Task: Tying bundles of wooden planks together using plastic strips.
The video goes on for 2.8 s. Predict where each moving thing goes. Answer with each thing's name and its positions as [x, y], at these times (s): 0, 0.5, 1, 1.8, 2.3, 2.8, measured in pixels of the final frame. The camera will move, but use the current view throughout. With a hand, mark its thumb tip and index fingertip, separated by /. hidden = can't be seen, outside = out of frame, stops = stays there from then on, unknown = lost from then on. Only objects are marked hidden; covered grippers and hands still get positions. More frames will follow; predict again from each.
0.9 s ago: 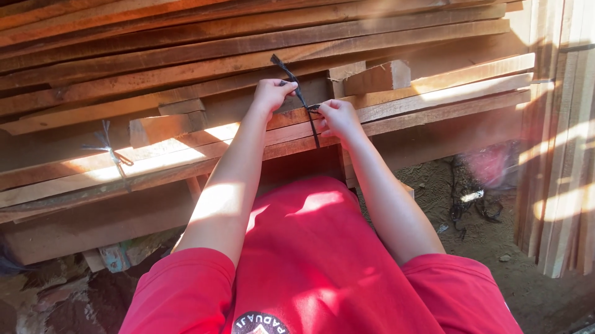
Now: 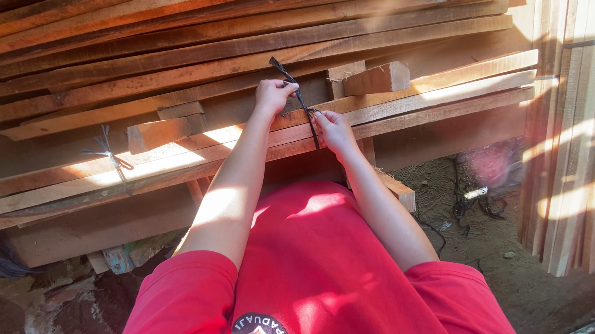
black plastic strip: [304, 105] [302, 104] [308, 115] [319, 131] [315, 115] [322, 143]
left hand: [296, 89]/[296, 94] [296, 89]/[295, 94] [280, 88]/[274, 86] [257, 119]/[256, 113] [259, 112]/[254, 105] [270, 137]/[260, 125]
right hand: [317, 114]/[311, 124] [320, 119]/[314, 126] [310, 125]/[325, 105] [280, 133]/[288, 110] [272, 136]/[280, 113] [284, 141]/[283, 108]

